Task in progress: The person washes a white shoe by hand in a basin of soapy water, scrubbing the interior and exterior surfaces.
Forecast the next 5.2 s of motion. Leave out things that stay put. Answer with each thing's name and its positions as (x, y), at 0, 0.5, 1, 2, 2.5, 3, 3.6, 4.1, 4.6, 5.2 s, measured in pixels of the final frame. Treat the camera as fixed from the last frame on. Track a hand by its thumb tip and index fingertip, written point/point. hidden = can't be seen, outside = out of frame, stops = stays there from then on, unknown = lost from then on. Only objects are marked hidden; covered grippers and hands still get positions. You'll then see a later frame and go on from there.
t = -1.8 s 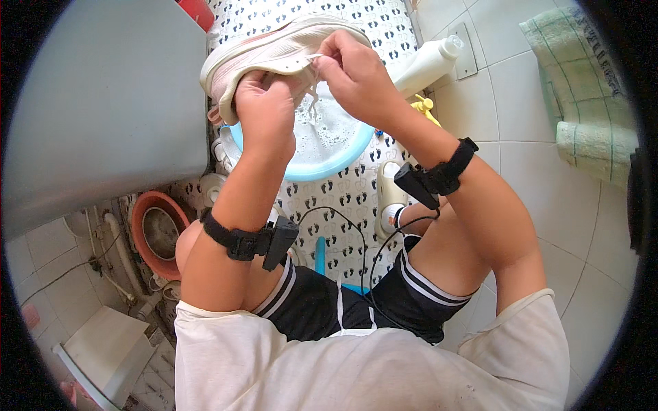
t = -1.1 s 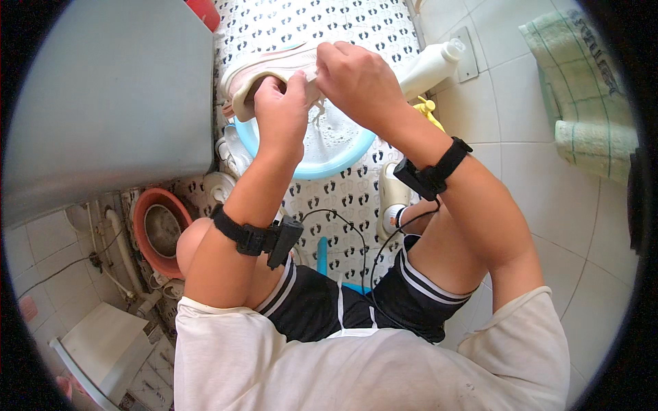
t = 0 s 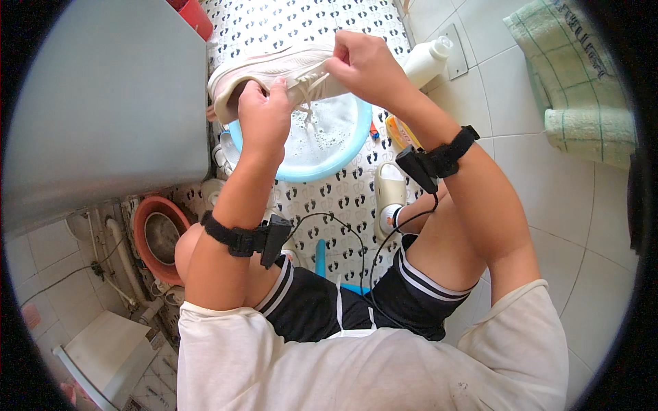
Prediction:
white sneaker: (283, 74) (284, 77) (279, 81) (282, 79) (276, 79) (278, 79) (265, 77) (278, 80) stops
white shoelace: (311, 80) (307, 99) (304, 90) (299, 104) (315, 82) (298, 104) (290, 82) (296, 106) (298, 99) (294, 94)
left hand: (279, 74)/(283, 81) (287, 81)/(285, 86) (279, 82)/(281, 87) (280, 83)/(280, 87) (270, 80)/(269, 84) (278, 81)/(277, 85) (262, 76)/(261, 78) (281, 80)/(283, 80) (284, 81)/(284, 77) (265, 77)/(265, 78)
right hand: (331, 59)/(342, 60) (309, 78)/(316, 76) (317, 74)/(314, 62) (305, 88)/(306, 82) (337, 49)/(343, 47) (300, 88)/(304, 83) (313, 63)/(319, 61) (302, 87)/(307, 80) (306, 87)/(313, 80) (315, 85)/(321, 79)

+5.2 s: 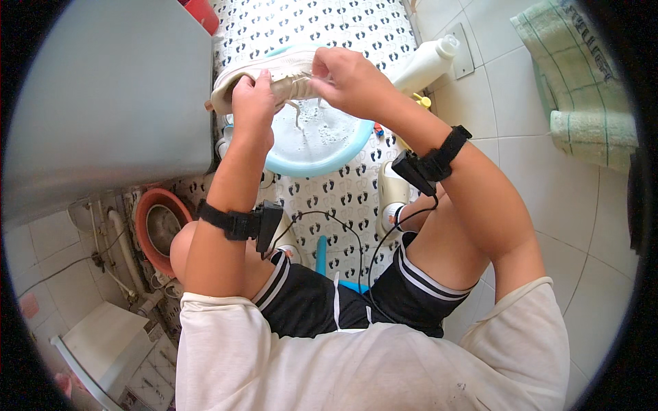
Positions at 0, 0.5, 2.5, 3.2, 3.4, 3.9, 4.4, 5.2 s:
white sneaker: (280, 75) (288, 88) (286, 81) (298, 88) (305, 95) (305, 91) stops
white shoelace: (295, 85) (311, 94) (302, 108) (315, 101) (321, 93) (307, 90) (313, 94) (313, 92)
left hand: (267, 68)/(267, 69) (276, 73)/(279, 76) (281, 72)/(284, 66) (300, 79)/(289, 62) (305, 88)/(299, 67) (293, 80)/(294, 78) (303, 83)/(302, 82) (297, 75)/(298, 74)
right hand: (317, 77)/(323, 72) (319, 73)/(322, 69) (304, 91)/(305, 86) (314, 85)/(315, 78) (320, 77)/(320, 70) (321, 79)/(320, 75) (317, 86)/(323, 82) (315, 83)/(320, 77)

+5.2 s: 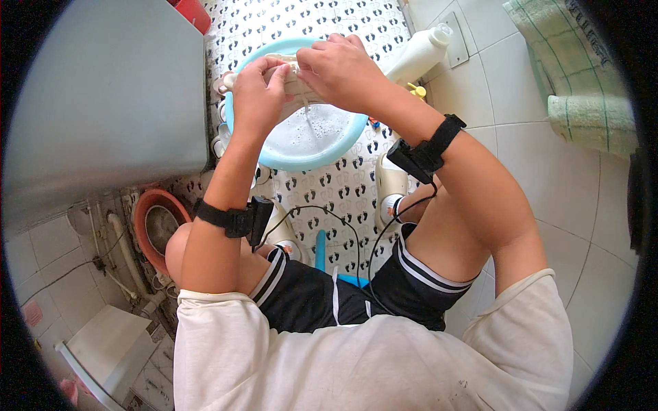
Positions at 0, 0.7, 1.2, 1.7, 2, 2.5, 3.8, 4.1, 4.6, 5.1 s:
white sneaker: (294, 81) (292, 80) (282, 80) (294, 80) (281, 79) (287, 77) (269, 77) (259, 71) (277, 72) (267, 71)
white shoelace: (301, 84) (299, 82) (288, 81) (298, 76) (290, 81) (297, 74) (275, 72) (277, 64) (282, 64) (277, 67)
left hand: (285, 67)/(286, 67) (281, 65)/(281, 66) (263, 64)/(263, 65) (283, 64)/(278, 62) (261, 64)/(259, 65) (271, 55)/(271, 58) (254, 64)/(254, 60) (239, 58)/(236, 57) (267, 56)/(266, 54) (255, 54)/(254, 55)
right hand: (303, 74)/(308, 68) (309, 77)/(316, 70) (304, 87)/(314, 82) (305, 76)/(309, 67) (307, 87)/(312, 79) (299, 74)/(306, 59) (289, 74)/(296, 71) (303, 76)/(313, 75) (293, 73)/(303, 55) (295, 81)/(292, 73)

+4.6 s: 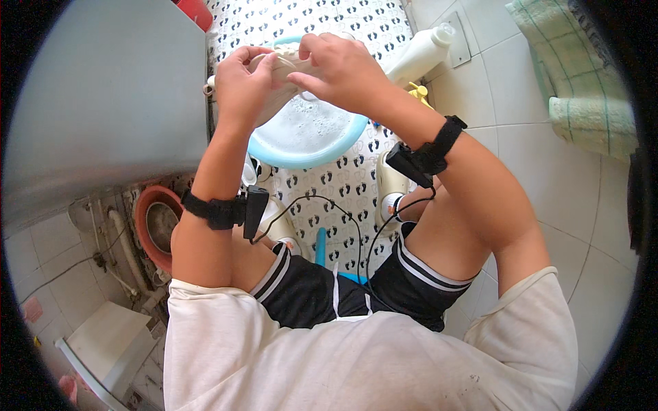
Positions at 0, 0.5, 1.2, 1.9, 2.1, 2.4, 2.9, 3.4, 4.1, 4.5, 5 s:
white sneaker: (282, 71) (272, 69) (281, 61) (305, 66) (294, 69) (288, 67) (258, 57) (264, 53) (286, 53) (289, 47) (288, 55)
white shoelace: (287, 64) (282, 66) (299, 56) (328, 79) (320, 70) (307, 59) (295, 59) (281, 60) (312, 70) (318, 67) (304, 54)
left hand: (272, 55)/(270, 53) (259, 52)/(259, 53) (266, 56)/(266, 53) (314, 77)/(310, 72) (292, 65)/(282, 67) (278, 61)/(259, 56) (239, 59)/(222, 60) (244, 52)/(226, 52) (292, 55)/(274, 45) (302, 60)/(286, 46) (287, 47)/(279, 59)
right hand: (297, 73)/(308, 55) (300, 80)/(297, 72) (313, 83)/(322, 79) (314, 52)/(320, 54) (308, 46)/(306, 49) (314, 32)/(310, 32) (340, 35)/(343, 41) (313, 85)/(317, 89) (307, 44)/(313, 45) (309, 47)/(315, 56) (305, 48)/(310, 52)

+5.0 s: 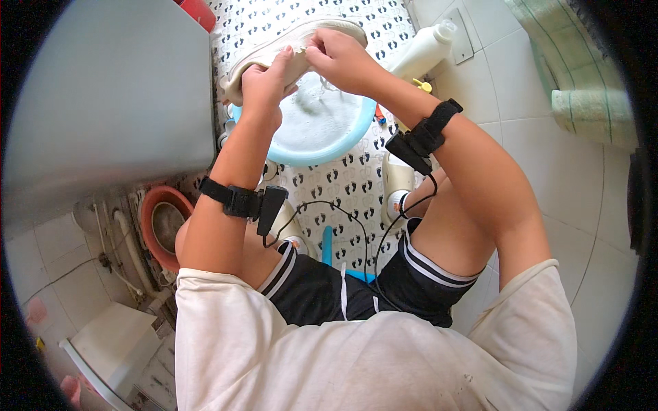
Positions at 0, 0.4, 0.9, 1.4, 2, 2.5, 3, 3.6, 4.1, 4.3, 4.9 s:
white sneaker: (291, 55) (281, 53) (280, 61) (279, 61) (276, 61) (275, 59) (273, 60) (271, 61) (269, 70) stops
white shoelace: (306, 54) (305, 57) (306, 66) (306, 68) (303, 70) (305, 74) (300, 73) (305, 81) (302, 86) (301, 85) (304, 75)
left hand: (290, 48)/(282, 60) (294, 49)/(289, 56) (289, 55)/(282, 62) (286, 55)/(284, 64) (280, 49)/(279, 55) (284, 54)/(281, 58) (280, 51)/(279, 68) (292, 60)/(288, 77) (288, 75)/(284, 78) (282, 73)/(280, 76) (291, 70)/(289, 73)
right hand: (308, 48)/(313, 53) (308, 54)/(318, 51) (312, 62)/(320, 55) (311, 62)/(320, 52) (303, 69)/(312, 57) (307, 61)/(308, 57) (301, 72)/(314, 58) (309, 75)/(317, 66) (311, 84)/(308, 77) (315, 84)/(312, 78) (315, 80)/(323, 79)

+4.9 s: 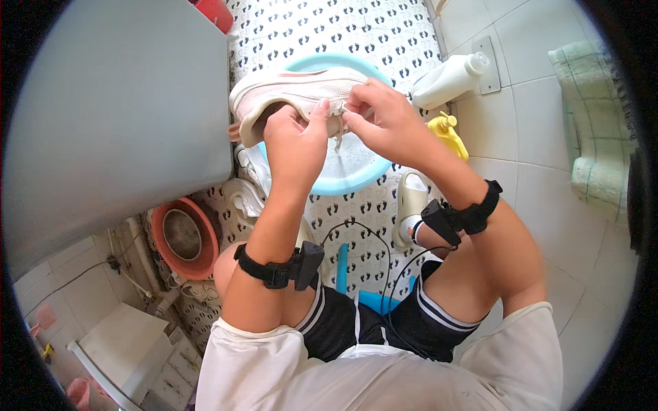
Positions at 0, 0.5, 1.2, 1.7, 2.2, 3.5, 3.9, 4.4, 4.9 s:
white sneaker: (300, 98) (326, 101) (293, 75) (301, 81) (291, 93) (286, 84) (297, 82) (306, 78) (303, 82)
white shoelace: (339, 113) (373, 120) (335, 85) (336, 113) (331, 102) (321, 106) (324, 105) (331, 110) (336, 111)
left hand: (325, 104)/(321, 103) (345, 91)/(344, 102) (293, 71)/(294, 76) (316, 83)/(312, 96) (289, 91)/(286, 96) (285, 84)/(282, 86) (300, 83)/(297, 86) (316, 82)/(312, 90) (307, 85)/(302, 88)
right hand: (350, 121)/(359, 118) (378, 124)/(389, 111) (364, 87)/(369, 80) (344, 93)/(348, 87) (380, 82)/(384, 79) (348, 114)/(350, 110) (351, 113)/(361, 103) (342, 99)/(344, 89) (348, 114)/(351, 106)

